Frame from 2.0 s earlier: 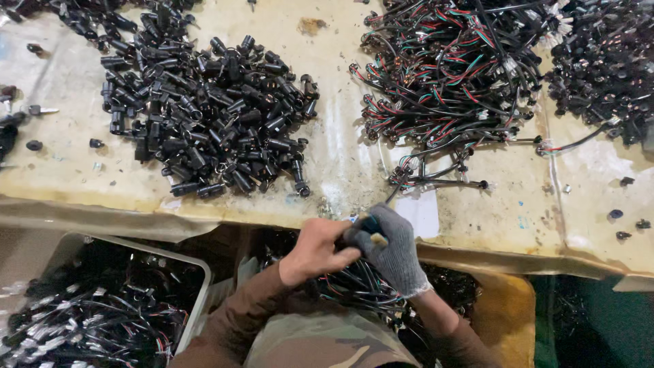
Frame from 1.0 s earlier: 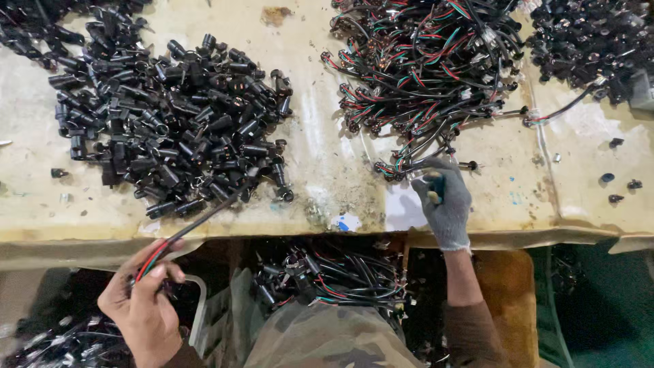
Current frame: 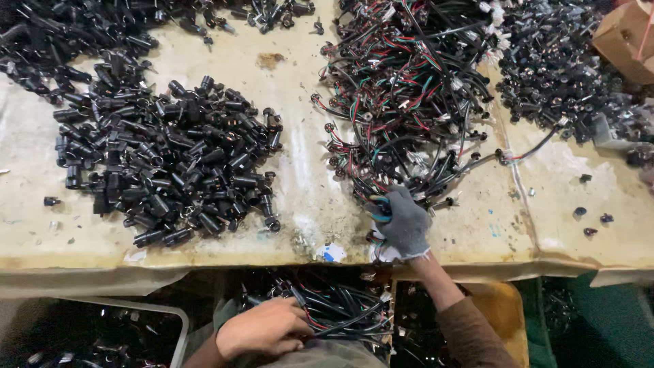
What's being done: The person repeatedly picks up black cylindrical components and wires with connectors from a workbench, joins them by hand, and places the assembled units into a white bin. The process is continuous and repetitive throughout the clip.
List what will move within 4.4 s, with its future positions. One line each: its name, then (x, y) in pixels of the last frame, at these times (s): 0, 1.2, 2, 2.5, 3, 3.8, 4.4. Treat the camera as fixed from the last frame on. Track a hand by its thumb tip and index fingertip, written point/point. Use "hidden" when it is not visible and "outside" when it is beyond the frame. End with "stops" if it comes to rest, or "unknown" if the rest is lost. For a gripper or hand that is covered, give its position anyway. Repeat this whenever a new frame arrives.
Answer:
blue-handled pliers: (379, 210) (359, 147) (453, 151) (349, 182) (346, 237) (373, 262) (400, 288)
black cylindrical lock barrel: hidden hidden (247, 165) (259, 236) (259, 255) (314, 267) (325, 327)
black wire with connector: hidden hidden hidden (318, 172) (387, 164) (358, 210) (351, 337)
left hand: (297, 349)/(306, 336) (293, 185)/(286, 157) (256, 175)/(245, 159) (265, 242)/(254, 232) (258, 247)/(266, 249) (329, 279)/(332, 262) (336, 332)/(331, 315)
right hand: (370, 206)/(385, 199) (344, 145)/(359, 144) (428, 153)/(417, 147) (327, 187)/(332, 189) (333, 229)/(331, 217) (337, 259)/(346, 249) (399, 303)/(377, 306)

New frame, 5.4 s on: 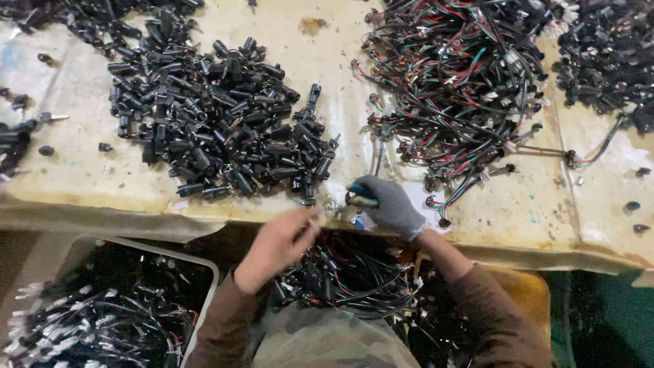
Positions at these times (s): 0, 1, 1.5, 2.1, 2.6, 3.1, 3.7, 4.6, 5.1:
blue-handled pliers: (358, 196) (358, 147) (358, 147) (358, 147) (389, 183) (379, 172) (346, 198) (347, 228) (357, 229)
black wire with connector: (379, 155) (379, 155) (379, 155) (379, 155) (379, 155) (378, 144) (383, 156) (358, 164) (358, 164)
black cylindrical lock barrel: hidden (297, 204) (394, 241) (299, 179) hidden hidden hidden hidden hidden
black cylindrical lock barrel: (324, 165) (324, 165) (324, 165) (324, 165) (324, 165) (323, 169) (318, 252) (312, 223) (320, 228)
left hand: (314, 230)/(316, 208) (313, 211)/(302, 198) (391, 273)/(399, 236) (306, 195)/(311, 183) (337, 189)/(318, 166) (325, 179)/(317, 162) (299, 234)/(316, 237) (301, 212)/(308, 215) (315, 216)/(318, 221)
right hand: (357, 204)/(354, 187) (375, 199)/(397, 179) (395, 242)/(394, 231) (372, 167)/(384, 140) (378, 175)/(385, 166) (366, 174)/(369, 171) (347, 207)/(352, 191) (326, 237)/(336, 220) (334, 238)/(334, 229)

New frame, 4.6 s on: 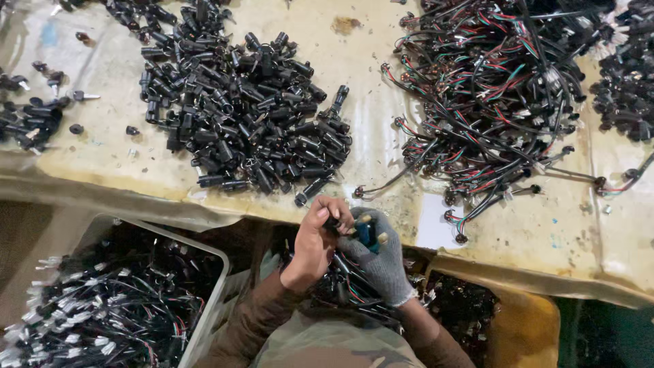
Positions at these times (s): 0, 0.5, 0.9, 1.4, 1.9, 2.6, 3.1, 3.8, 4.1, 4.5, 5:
blue-handled pliers: (367, 232) (376, 234) (375, 267) (368, 243) (349, 184) (461, 241) (383, 247) (449, 273) (425, 140) (486, 96) (478, 118)
black wire with connector: (393, 179) (393, 179) (393, 179) (393, 179) (395, 165) (423, 179) (384, 200) (402, 224) hidden hidden hidden
black cylindrical lock barrel: (333, 224) (340, 231) (334, 223) (325, 231) (347, 316) (348, 256) (350, 255) (376, 292) hidden hidden hidden
black cylindrical lock barrel: (339, 97) (339, 97) (339, 97) (339, 97) (339, 97) (339, 97) (339, 97) (339, 97) (339, 97) (344, 81) (366, 104)
left hand: (323, 212)/(330, 216) (337, 218)/(339, 223) (322, 215)/(338, 222) (322, 218)/(328, 223) (347, 335)/(370, 311) (364, 270)/(368, 255) (367, 272)/(365, 254) (387, 307)/(392, 287) (340, 325)/(367, 305) (364, 97)/(355, 66) (436, 135)/(435, 124)
right hand: (344, 240)/(357, 223) (352, 241)/(353, 232) (360, 234)/(365, 242) (344, 246)/(348, 243) (351, 189)/(353, 174) (394, 231)/(406, 221) (358, 251)/(370, 241) (438, 280)/(421, 285) (409, 145)/(425, 135) (456, 101)/(459, 103) (450, 116)/(455, 116)

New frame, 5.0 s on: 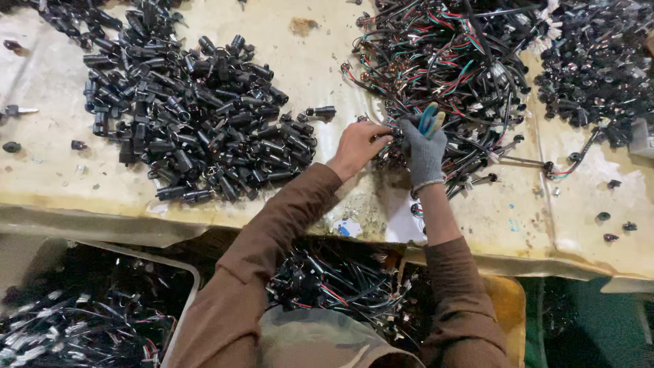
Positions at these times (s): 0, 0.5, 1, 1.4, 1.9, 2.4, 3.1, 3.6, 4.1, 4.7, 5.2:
blue-handled pliers: (429, 121) (485, 152) (333, 210) (341, 207) (433, 259) (347, 257) (392, 241) (431, 113) (331, 213) (497, 196) (337, 258)
black cylindrical lock barrel: (269, 199) (269, 199) (269, 199) (269, 199) (269, 199) (269, 199) (269, 199) (269, 199) (288, 209) (282, 238) (297, 256)
black cylindrical lock barrel: (323, 111) (328, 128) (335, 149) (323, 230) (328, 245) (317, 263) (334, 289) hidden hidden hidden hidden
black wire with connector: (401, 125) (420, 121) (355, 153) (356, 157) (374, 189) (313, 202) (322, 220) hidden hidden hidden hidden
black wire with connector: hidden hidden hidden hidden hidden hidden hidden hidden (379, 182) (436, 173) (337, 201)
left hand: (392, 138)/(391, 128) (331, 124)/(330, 110) (336, 167)/(332, 146) (330, 249)/(334, 223) (332, 249)/(337, 242) (333, 280)/(326, 264) (344, 306)/(344, 289) (300, 253)/(298, 238) (288, 209)/(290, 188) (300, 243)/(295, 222) (292, 256)/(309, 254)
right hand: (404, 120)/(408, 119) (468, 151)/(453, 148) (338, 219)/(340, 205) (344, 206)/(347, 195) (376, 243)/(393, 234) (323, 258)/(335, 248) (387, 252)/(373, 266) (422, 130)/(416, 122) (342, 217)/(336, 202) (451, 175)/(464, 169) (325, 260)/(330, 250)

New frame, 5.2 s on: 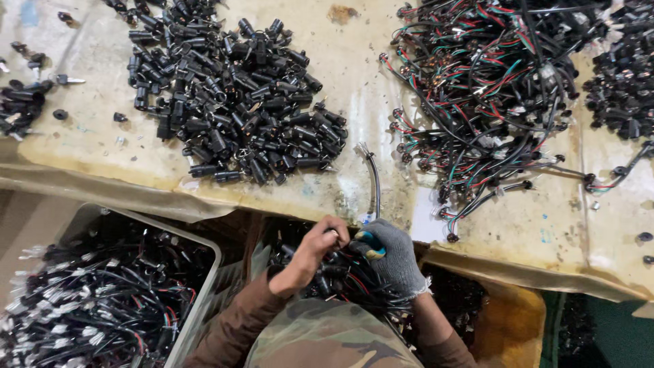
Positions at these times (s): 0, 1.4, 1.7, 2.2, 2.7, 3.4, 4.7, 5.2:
blue-handled pliers: (369, 245) (420, 277) (427, 168) (480, 138) (364, 193) (371, 199) (415, 277) (401, 266)
black cylindrical lock barrel: (335, 237) (361, 291) hidden hidden hidden hidden hidden hidden
black wire with connector: (375, 189) (355, 218) (361, 308) hidden hidden hidden hidden hidden
black cylindrical lock barrel: hidden hidden hidden hidden hidden (346, 193) (336, 298) (345, 295)
black wire with connector: hidden hidden hidden hidden (395, 149) (410, 161) (341, 223) (347, 216)
left hand: (327, 238)/(342, 238) (379, 303)/(372, 283) (325, 309)/(346, 296) (334, 323)/(347, 305) (336, 123)/(350, 114) (355, 214)/(349, 188) (352, 309)/(347, 294) (359, 303)/(359, 283)
right hand: (356, 246)/(362, 237) (410, 299)/(394, 296) (416, 173)/(423, 155) (438, 130)/(446, 132) (362, 201)/(369, 184) (366, 200)/(379, 192) (431, 299)/(388, 287) (375, 278)/(369, 280)

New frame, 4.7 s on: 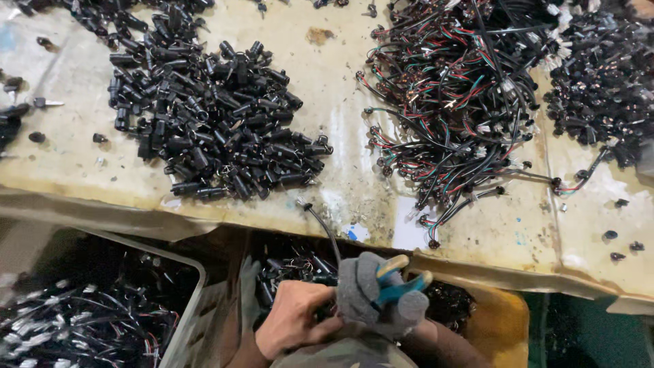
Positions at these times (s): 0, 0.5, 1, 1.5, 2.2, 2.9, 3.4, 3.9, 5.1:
blue-handled pliers: (401, 283) (387, 273) (380, 91) (362, 213) (405, 212) (378, 270) (365, 291) (459, 291) (569, 118)
black cylindrical lock barrel: (320, 149) (320, 149) (320, 149) (336, 139) (343, 217) (353, 270) (350, 296) (364, 306) hidden
black wire with connector: hidden hidden hidden (415, 186) (413, 181) (370, 208) (359, 221) (389, 229) hidden
left hand: (342, 320)/(336, 305) (349, 313)/(348, 294) (321, 317)/(345, 297) (332, 153)/(327, 143) (341, 218)/(354, 222) (364, 294)/(368, 275) (349, 321)/(345, 302) (368, 319)/(363, 301) (316, 256)/(323, 227)
right hand: (417, 302)/(375, 294) (363, 285)/(358, 289) (372, 99)/(385, 98) (361, 223)/(367, 205) (381, 213)/(390, 206) (368, 280)/(366, 259) (358, 310)/(361, 285) (437, 294)/(418, 293) (536, 103)/(543, 107)

